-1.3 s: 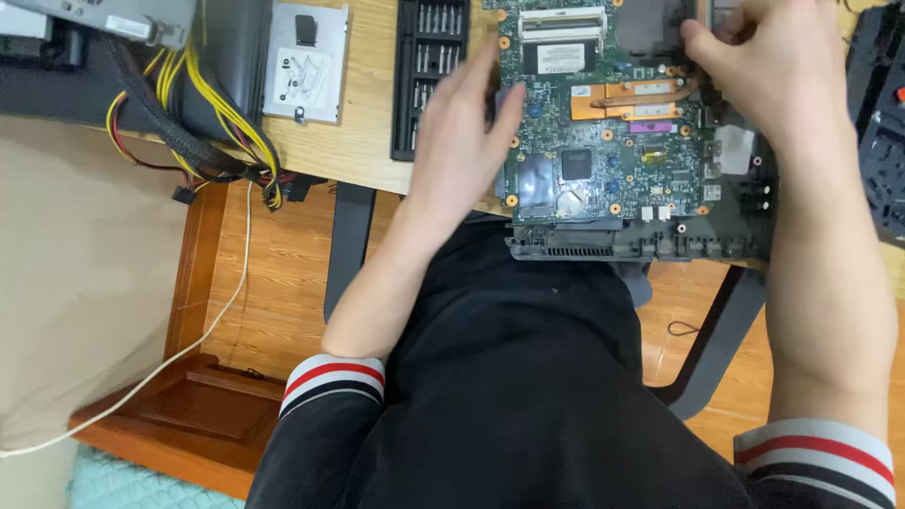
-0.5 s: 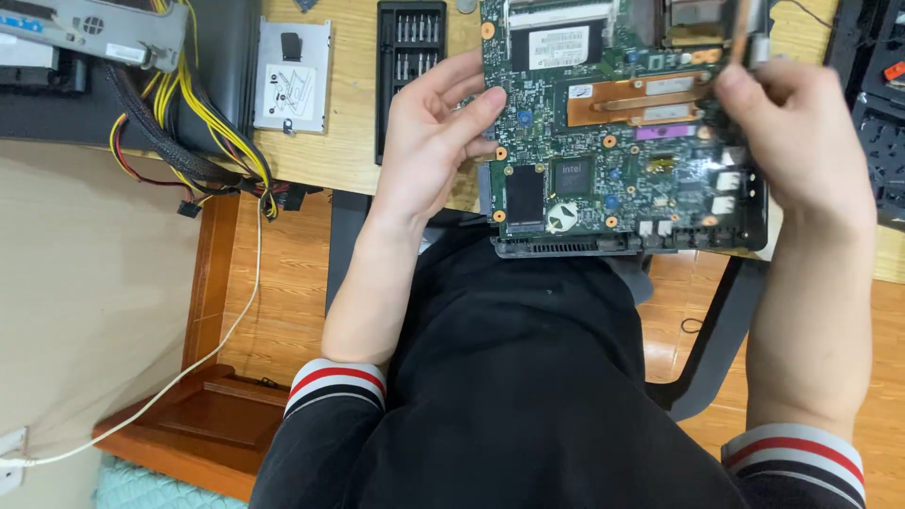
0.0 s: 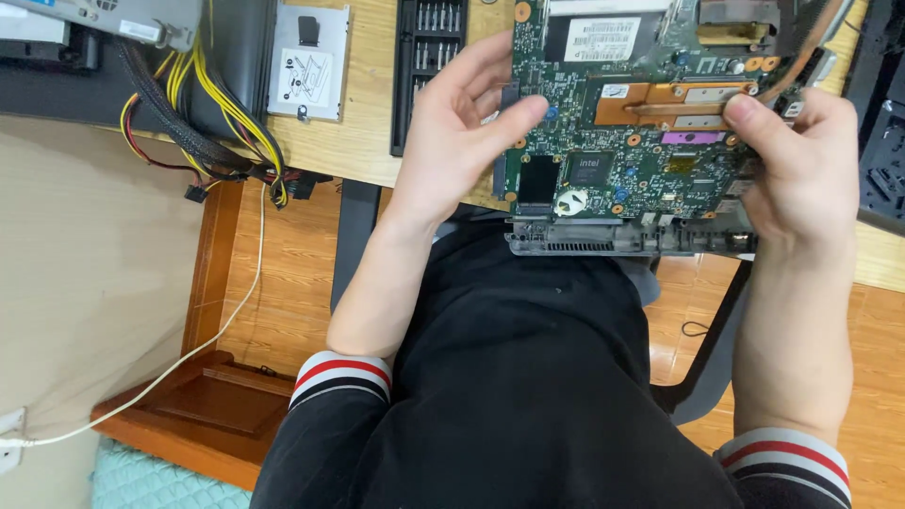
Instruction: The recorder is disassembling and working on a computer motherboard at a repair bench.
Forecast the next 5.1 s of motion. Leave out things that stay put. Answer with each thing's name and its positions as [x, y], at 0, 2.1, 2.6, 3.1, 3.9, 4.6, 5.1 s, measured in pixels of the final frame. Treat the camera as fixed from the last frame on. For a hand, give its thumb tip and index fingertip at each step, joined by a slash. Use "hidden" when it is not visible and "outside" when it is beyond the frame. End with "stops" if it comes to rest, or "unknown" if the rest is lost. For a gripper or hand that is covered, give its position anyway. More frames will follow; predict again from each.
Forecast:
green laptop motherboard: [639, 88] [676, 93] [673, 111] stops
right hand: [733, 106]/[728, 91] [798, 85]/[779, 74] [849, 91]/[813, 61] [865, 139]/[845, 109] [752, 208]/[761, 194] [625, 235]/[624, 209] [618, 228]/[621, 202]

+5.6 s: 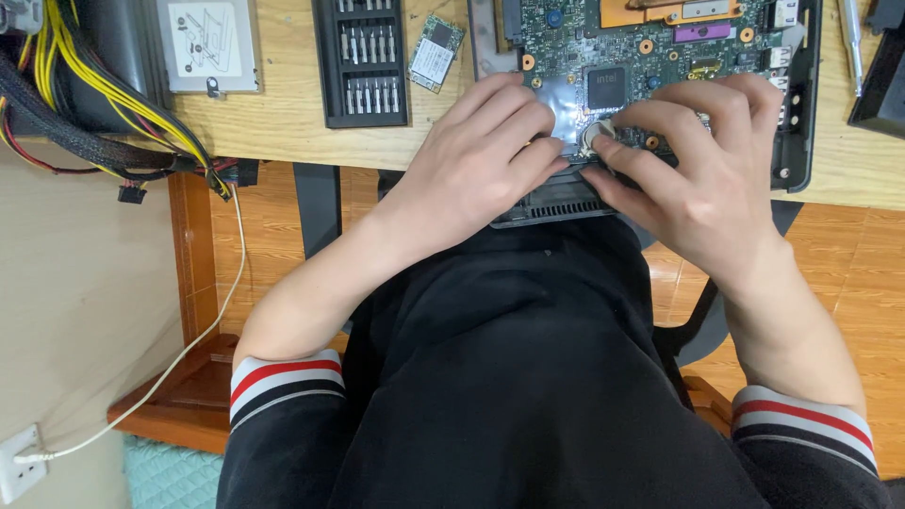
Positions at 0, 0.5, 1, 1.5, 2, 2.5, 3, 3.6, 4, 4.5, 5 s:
green laptop motherboard: [652, 28] [652, 28] [652, 28] [652, 28] [652, 28] [652, 28] [652, 28] [652, 28] [652, 28] [652, 28] outside
silver coin cell battery: [595, 136] [592, 129] [597, 126] [595, 134] [586, 136] [584, 129] [574, 131] [596, 128] [645, 136] stops
left hand: [553, 168]/[544, 146] [549, 161]/[543, 139] [551, 157]/[548, 137] [551, 159]/[551, 141] [550, 166]/[545, 148] [538, 148]/[550, 130] [538, 157]/[548, 134] [548, 161]/[551, 138] [493, 81]/[494, 43] [516, 100]/[499, 29] [530, 135]/[514, 45]
right hand: [591, 166]/[606, 146] [603, 151]/[611, 143] [597, 148]/[605, 131] [606, 137]/[621, 120] [588, 137]/[607, 93] [602, 120]/[614, 74] [602, 120]/[624, 84] [617, 124]/[643, 79] [892, 33]/[884, 29] outside outside

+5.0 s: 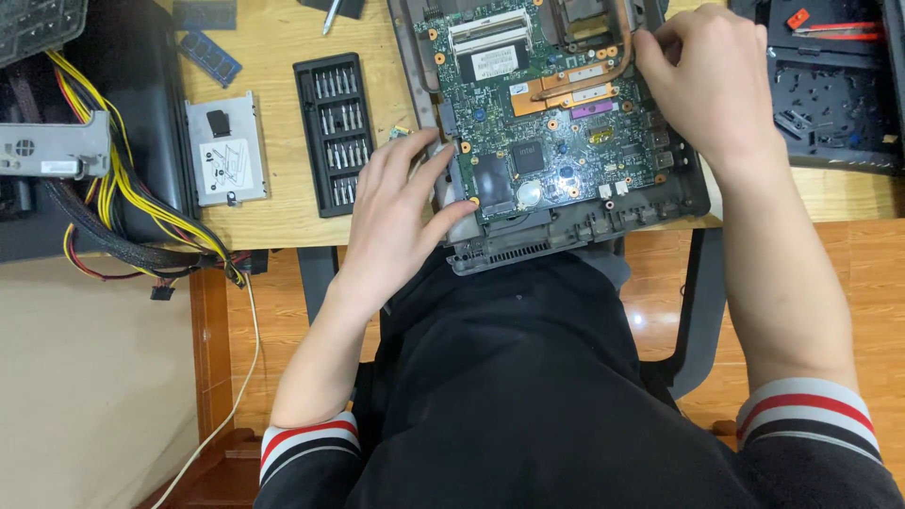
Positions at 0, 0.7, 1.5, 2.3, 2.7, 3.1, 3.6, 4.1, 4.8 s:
green laptop motherboard: [552, 96] [574, 80] [586, 64] [651, 92] [776, 49] [878, 120] [892, 142] [891, 157] [833, 162]
left hand: [471, 208]/[447, 147] [474, 206]/[453, 136] [456, 181]/[438, 115] [526, 229]/[514, 144] [584, 343]/[610, 291] [417, 483]/[448, 475] [421, 379]/[444, 384] [363, 298]/[377, 306] [428, 277]/[443, 293]
right hand: [646, 36]/[656, 49] outside/[698, 28] outside/[697, 13] outside outside [771, 36]/[676, 25] [741, 37]/[680, 31] [834, 32]/[747, 18] [867, 36]/[811, 13]

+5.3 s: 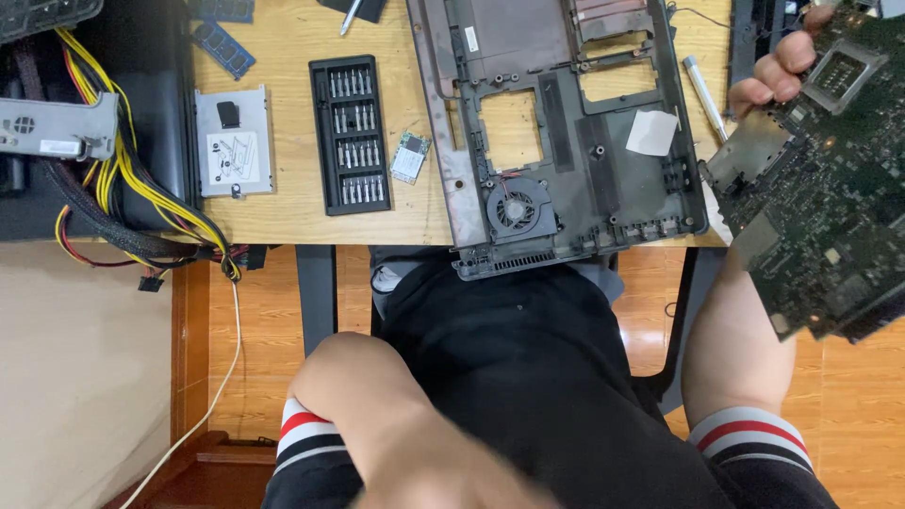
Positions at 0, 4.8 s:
left hand: [503, 253]/[512, 276] [451, 161]/[441, 124]

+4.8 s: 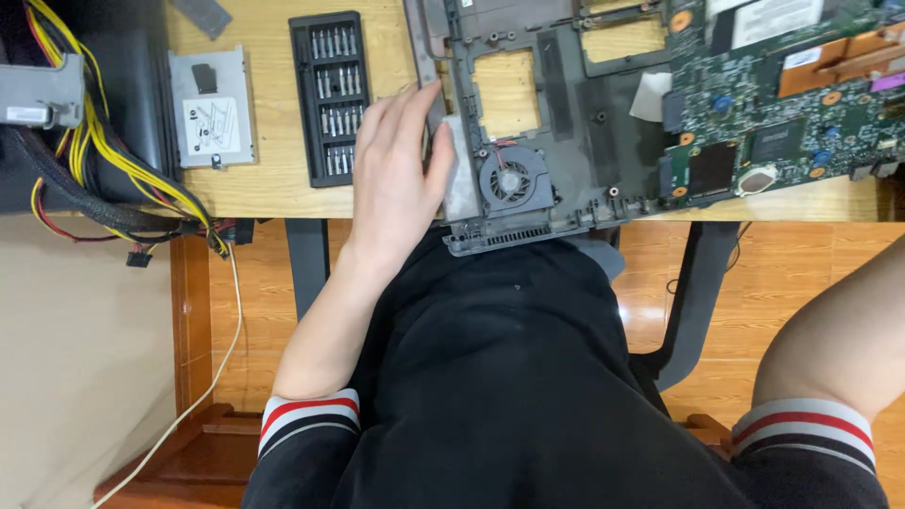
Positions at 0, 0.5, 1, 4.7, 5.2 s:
left hand: [442, 128]/[430, 86] [440, 117]/[432, 73] outside/[591, 8] [540, 220]/[538, 164] [551, 257]/[549, 199]

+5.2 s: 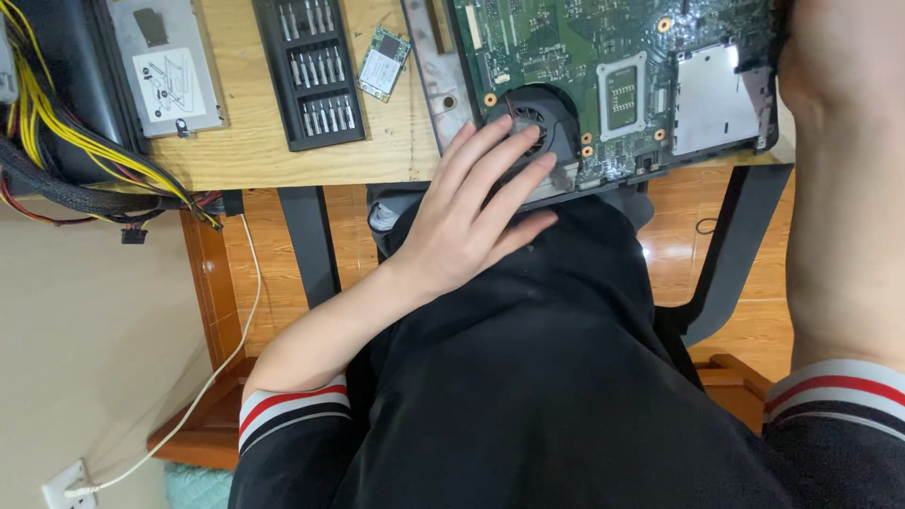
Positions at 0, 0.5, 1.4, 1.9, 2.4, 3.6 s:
dark laptop bottom case: [587, 57] [587, 57] [587, 57] [587, 57] outside outside
left hand: [550, 221]/[548, 157] [507, 98]/[493, 18] [415, 5]/outside [379, 38]/outside outside [386, 53]/outside

